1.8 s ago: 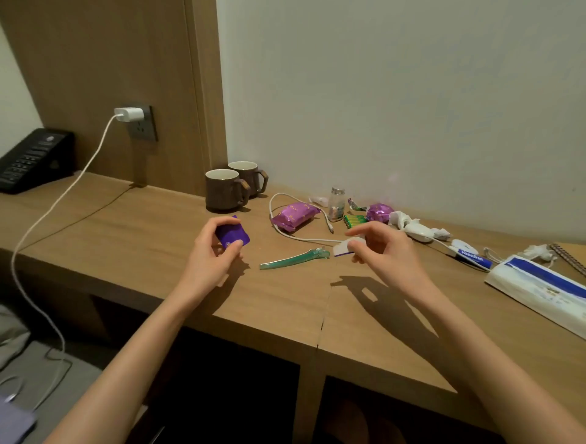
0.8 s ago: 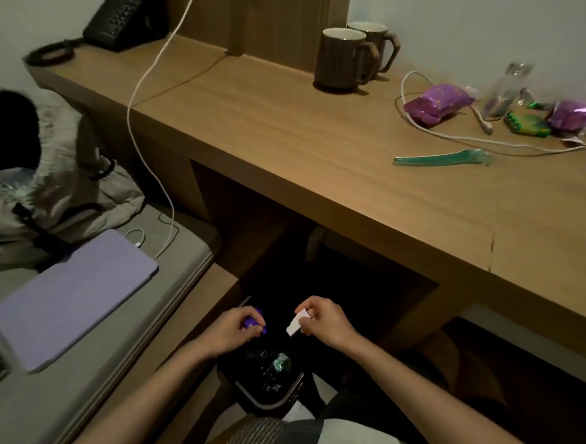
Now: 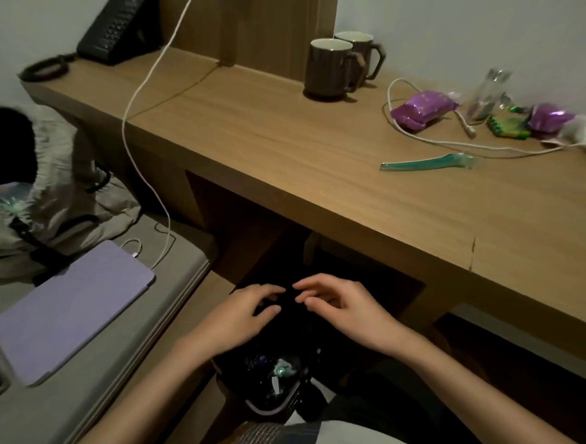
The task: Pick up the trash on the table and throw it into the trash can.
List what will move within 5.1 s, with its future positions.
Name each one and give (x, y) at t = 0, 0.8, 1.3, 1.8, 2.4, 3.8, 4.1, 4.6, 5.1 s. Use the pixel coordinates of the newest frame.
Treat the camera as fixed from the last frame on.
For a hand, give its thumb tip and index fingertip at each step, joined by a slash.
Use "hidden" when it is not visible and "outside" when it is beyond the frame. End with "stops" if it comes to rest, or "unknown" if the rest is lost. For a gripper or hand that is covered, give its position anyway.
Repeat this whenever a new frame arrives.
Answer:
long crumpled white tissue: (575, 129) (575, 129) (575, 129) (575, 129) outside (554, 124) (365, 212) (259, 308) (282, 366)
small crumpled paper ball: outside outside outside outside outside outside (403, 268) (295, 326) hidden
left hand: (283, 306)/(290, 284) (571, 146)/outside (584, 151)/outside outside outside (497, 141)/(508, 118) (323, 211)/(338, 203) (240, 305)/(247, 304) (265, 331)/(264, 313)
right hand: (305, 296)/(291, 282) outside outside outside outside outside (421, 279)/(416, 268) (297, 325)/(297, 322) (294, 335)/(291, 318)

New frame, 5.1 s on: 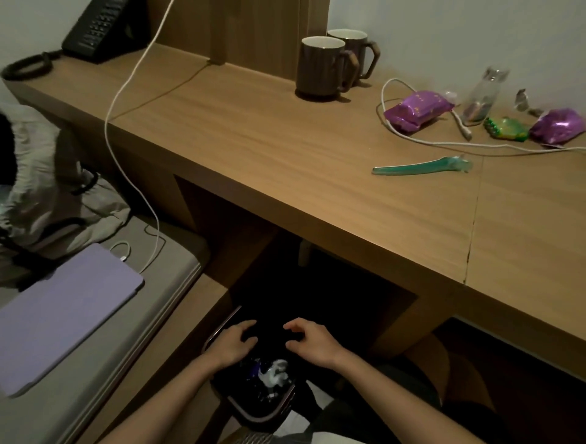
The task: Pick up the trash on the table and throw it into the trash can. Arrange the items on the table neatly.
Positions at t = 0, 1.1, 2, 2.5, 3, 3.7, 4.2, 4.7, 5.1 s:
empty purple foil wrapper: (558, 126) (558, 126) (558, 126) (555, 130) (548, 141) (543, 144) (552, 152) (560, 153) (564, 152)
left hand: (257, 336)/(256, 318) outside outside (563, 150)/(554, 145) (563, 135)/(548, 133) (566, 147)/(560, 128) outside/(574, 126) outside/(584, 125) outside
right hand: (286, 341)/(283, 323) outside outside outside outside outside outside outside outside

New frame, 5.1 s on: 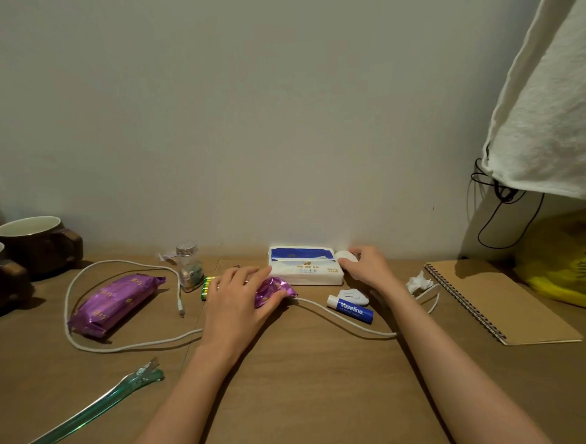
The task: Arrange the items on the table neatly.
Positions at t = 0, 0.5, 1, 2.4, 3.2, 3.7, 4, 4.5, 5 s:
empty purple foil wrapper: (272, 291) (257, 296) (257, 296) (257, 296) (248, 295) (275, 320) (264, 324) (166, 279) (165, 280)
small glass bottle: (190, 267) (190, 267) (196, 252) (258, 243) stops
left hand: (283, 289)/(270, 268) (205, 266)/(163, 243) (204, 259)/(196, 251) (245, 241)/(241, 230) (152, 282)/(157, 264) (261, 327)/(258, 267) (237, 321)/(240, 290) (137, 289)/(126, 274) (136, 289)/(125, 278)
right hand: (339, 259)/(344, 262) (304, 265)/(303, 248) (302, 273)/(298, 263) (303, 269)/(300, 260) (256, 300)/(243, 282) (278, 325)/(275, 319) (282, 305)/(270, 306) (243, 291)/(257, 280) (247, 291)/(253, 293)

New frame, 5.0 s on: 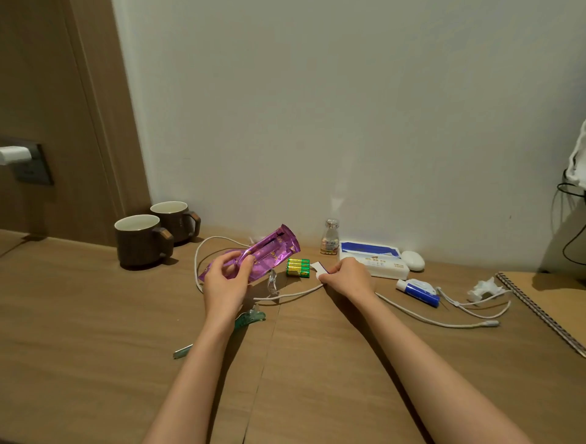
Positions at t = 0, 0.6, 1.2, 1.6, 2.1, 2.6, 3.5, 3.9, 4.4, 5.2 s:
empty purple foil wrapper: (266, 254) (262, 241) (148, 381) outside outside outside hidden hidden hidden hidden
torn white paper with purple edge: (319, 270) (327, 244) (248, 365) outside outside hidden hidden hidden hidden hidden
sealed purple snack pack: (206, 273) (206, 273) (206, 273) (206, 273) (206, 273) (206, 273) (206, 273) (206, 273) (230, 263) (232, 262)
left hand: (249, 256)/(239, 248) (241, 250)/(235, 244) (88, 375)/(106, 363) outside outside outside (97, 443)/(120, 392) (220, 298)/(217, 270) (238, 267)/(219, 245) (231, 266)/(219, 246)
right hand: (321, 273)/(325, 277) (337, 246)/(339, 242) (253, 398)/(252, 388) outside outside outside outside/(154, 420) (304, 310)/(293, 295) (304, 275)/(301, 257) (294, 284)/(295, 265)

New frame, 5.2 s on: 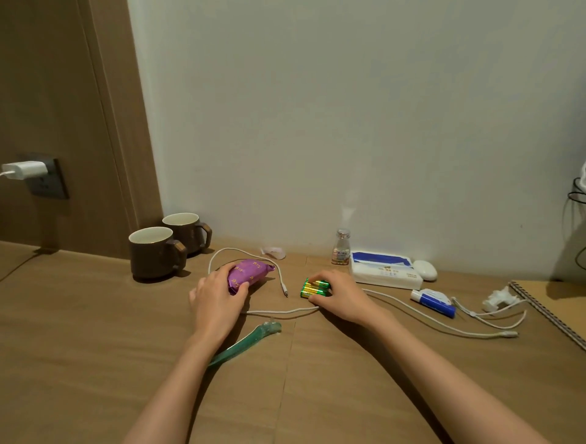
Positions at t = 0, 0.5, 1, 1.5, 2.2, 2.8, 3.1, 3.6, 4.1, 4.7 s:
sealed purple snack pack: (245, 274) (300, 253) (313, 259) (316, 262) stops
green and yellow battery pack: (316, 289) (340, 300) (338, 295) (338, 288) (337, 271) stops
translucent white paper strip: (274, 253) (274, 253) (274, 253) (274, 253) (274, 253) (274, 253) (277, 252) (281, 251) (285, 253) (289, 242)
left hand: (245, 278)/(233, 258) (303, 257)/(289, 239) (320, 264)/(304, 251) (316, 268)/(313, 249) (319, 271)/(318, 249) (328, 271)/(318, 245) (292, 251)/(287, 237) (276, 254)/(281, 254) (293, 257)/(284, 257) (288, 242)/(287, 244)
right hand: (308, 296)/(308, 277) (333, 306)/(334, 285) (336, 296)/(332, 283) (337, 289)/(336, 277) (339, 272)/(337, 274) (343, 266)/(341, 258) (369, 264)/(367, 256) stops

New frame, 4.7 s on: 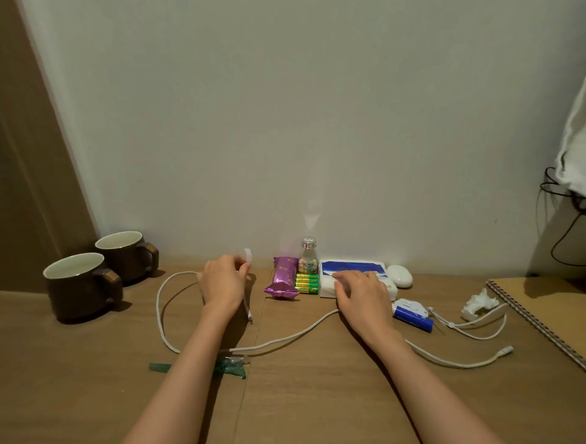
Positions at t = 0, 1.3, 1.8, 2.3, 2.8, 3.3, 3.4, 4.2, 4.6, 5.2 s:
translucent white paper strip: (248, 257) (350, 299) (297, 287) outside outside outside outside hidden hidden hidden
crumpled white tissue wad: (480, 305) (476, 310) (423, 295) outside outside outside outside hidden hidden hidden
left hand: (246, 259)/(246, 260) (346, 280)/(347, 275) (290, 269)/(295, 261) outside outside outside outside outside outside (356, 336)/(357, 307)
right hand: (337, 280)/(336, 268) (474, 298)/(470, 291) (415, 277)/(410, 258) outside outside outside outside outside outside (444, 324)/(431, 309)

